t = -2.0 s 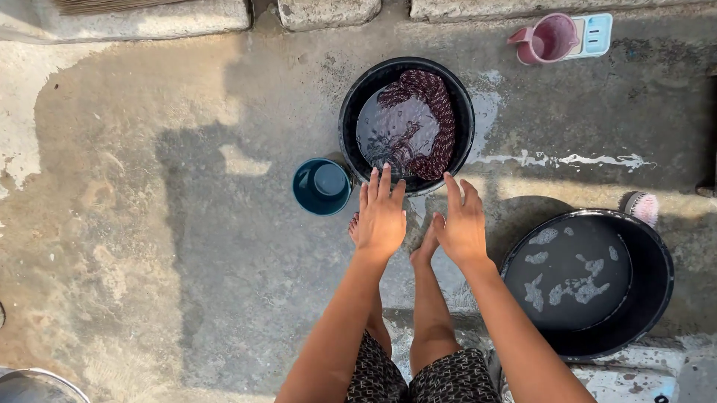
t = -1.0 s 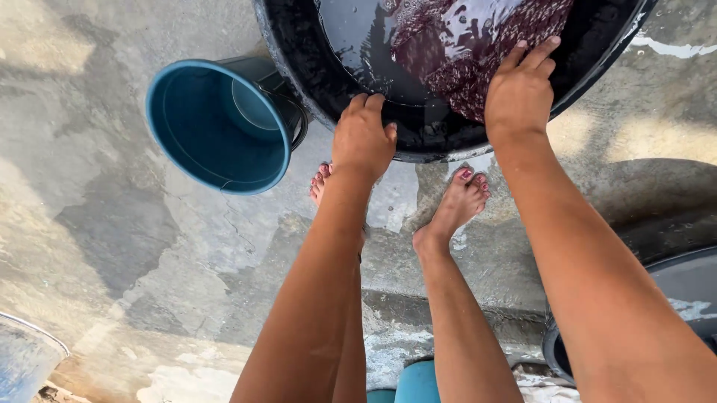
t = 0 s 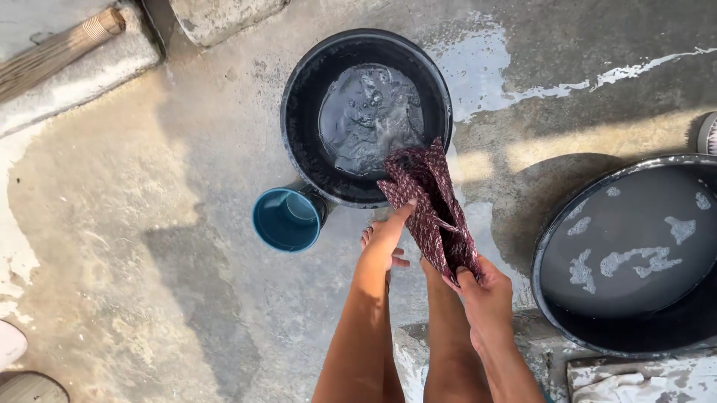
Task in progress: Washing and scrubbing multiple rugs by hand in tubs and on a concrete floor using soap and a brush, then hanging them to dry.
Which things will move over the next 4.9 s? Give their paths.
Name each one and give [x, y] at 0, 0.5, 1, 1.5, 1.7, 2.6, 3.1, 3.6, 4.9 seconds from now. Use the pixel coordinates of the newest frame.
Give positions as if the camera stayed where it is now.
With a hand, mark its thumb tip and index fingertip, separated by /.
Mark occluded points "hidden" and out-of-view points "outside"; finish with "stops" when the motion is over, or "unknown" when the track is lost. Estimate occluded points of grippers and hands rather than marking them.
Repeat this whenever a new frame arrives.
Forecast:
maroon braided oval rug: [431, 210] [474, 317] outside outside outside outside outside [645, 212] [667, 217]
left hand: [413, 203]/[388, 223] [441, 286]/[438, 282] [541, 355]/[525, 343] outside/[716, 387] outside [681, 300]/[663, 283] [646, 201]/[648, 191] [586, 229]/[605, 208] [590, 171]/[613, 158]
right hand: [460, 266]/[454, 249] [475, 370]/[474, 342] outside outside outside [696, 373]/[682, 360] [606, 259]/[613, 256] [562, 222]/[588, 213] [553, 215]/[580, 208]

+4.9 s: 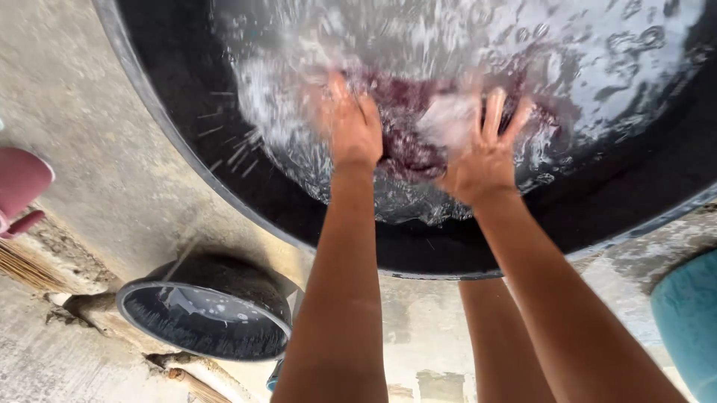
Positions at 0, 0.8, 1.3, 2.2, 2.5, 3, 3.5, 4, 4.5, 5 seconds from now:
maroon braided oval rug: [426, 118] hidden hidden [425, 117] [457, 129] hidden hidden hidden [113, 2] outside
left hand: [354, 91]/[318, 56] [404, 202]/[420, 184] [412, 197]/[375, 117] [448, 99]/[398, 39] [458, 147]/[445, 112] [446, 349]/[469, 337] unknown
right hand: [433, 179]/[444, 108] outside outside/[688, 331] [531, 73]/[604, 69] [582, 187]/[575, 160] outside unknown

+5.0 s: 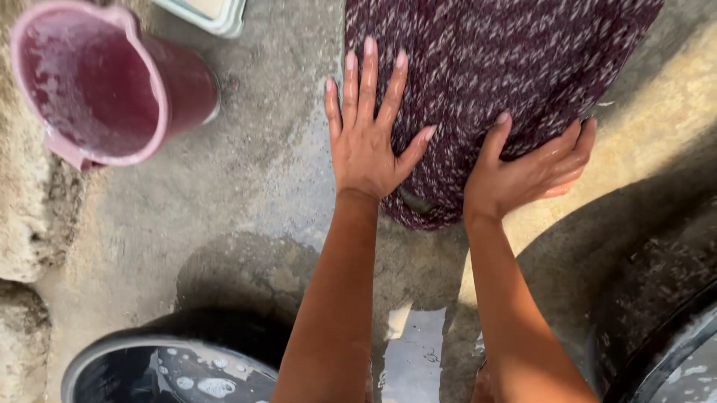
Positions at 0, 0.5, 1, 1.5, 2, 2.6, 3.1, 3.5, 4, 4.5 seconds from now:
maroon braided oval rug: [487, 84] [505, 32] [512, 49] [512, 27] [547, 10] stops
left hand: [433, 120]/[401, 53] [432, 134]/[408, 63] [434, 134]/[406, 57] [436, 66]/outside [516, 14]/outside [492, 23]/outside [462, 21]/outside [464, 19]/outside [460, 25]/outside [464, 23]/outside
right hand: [507, 109]/[577, 114] [508, 123]/[564, 123] [573, 193]/[613, 176] [552, 178]/[614, 158] outside outside outside outside outside [528, 16]/outside

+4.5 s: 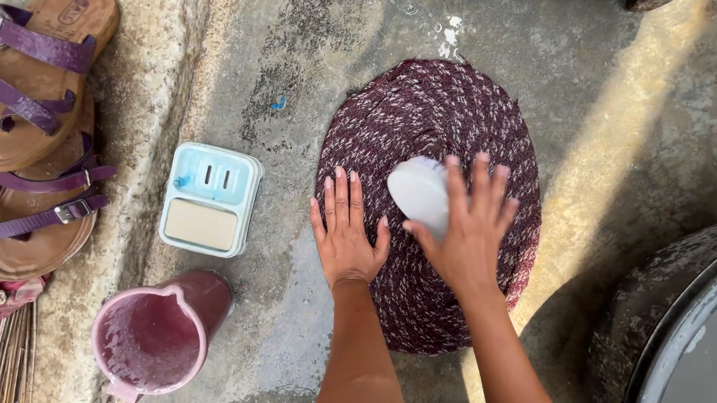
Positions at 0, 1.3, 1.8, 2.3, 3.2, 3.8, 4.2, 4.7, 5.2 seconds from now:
white scrub brush with pink bristles: [428, 198] [407, 60] [337, 107] [401, 86] [534, 86] [477, 266] [462, 284] [452, 308] [399, 296]
left hand: [380, 218]/[351, 174] [410, 240]/[338, 181] [404, 235]/[334, 177] [402, 236]/[341, 174] [405, 230]/[340, 173] [406, 229]/[342, 172] [400, 227]/[340, 175] [387, 245]/[328, 196] [371, 294]/[292, 255]
right hand: [419, 209]/[464, 164] [406, 99]/[423, 35] [354, 142]/[350, 80] [390, 116]/[404, 51] [483, 118]/[532, 61] [436, 258]/[470, 211] [432, 275]/[469, 229] [426, 290]/[417, 254] [397, 281]/[355, 235]

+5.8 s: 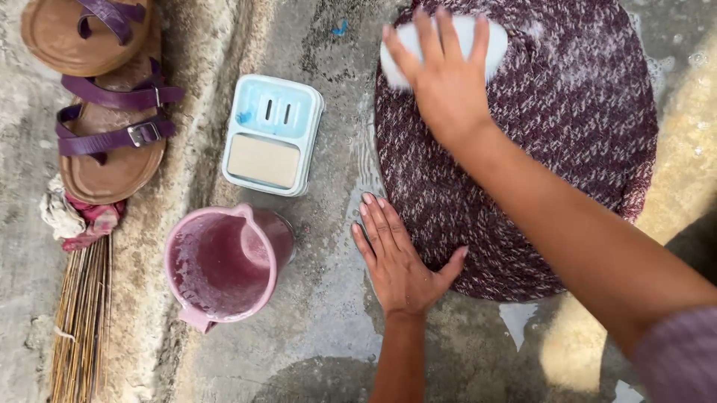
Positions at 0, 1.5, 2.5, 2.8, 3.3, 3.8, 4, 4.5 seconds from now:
white scrub brush with pink bristles: [444, 50] [688, 167] [660, 173] [716, 51] [682, 19] [585, 9] [500, 58] outside
left hand: [463, 248]/[378, 203] [531, 176]/[489, 131] [531, 173]/[490, 126] [527, 179]/[490, 133] [526, 181]/[492, 131] [521, 176]/[485, 127] stops
right hand: [433, 84]/[394, 40] [632, 193]/[678, 137] [613, 181]/[656, 124] [643, 77]/[710, 1] [605, 45]/outside [539, 44]/outside [477, 70]/[460, 15] [472, 18]/outside

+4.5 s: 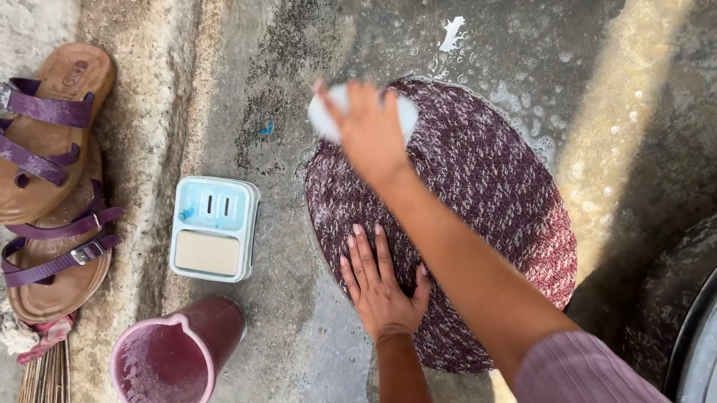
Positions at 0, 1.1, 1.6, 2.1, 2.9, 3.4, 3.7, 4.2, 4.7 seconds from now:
maroon braided oval rug: [441, 224] [441, 224] [441, 224] [441, 224] [437, 225] [448, 250] [457, 249] [440, 157] [414, 259]
white scrub brush with pink bristles: [362, 114] [536, 157] [584, 178] [465, 83] [441, 184] [463, 218] [539, 206] [715, 220] [465, 285]
left hand: [421, 270]/[378, 233] [416, 276]/[374, 238] [414, 272]/[370, 234] [414, 275]/[372, 240] [412, 265]/[363, 232] [360, 256]/[278, 251] [353, 245]/[348, 228] [272, 262]/[296, 251] [323, 317]/[314, 298]
right hand: [355, 139]/[331, 93] [499, 182]/[519, 130] [544, 193]/[575, 154] [439, 89]/[455, 62] [429, 200]/[404, 170] [477, 241]/[431, 203] [556, 235]/[518, 192] [712, 287]/[678, 206] [471, 328]/[451, 293]

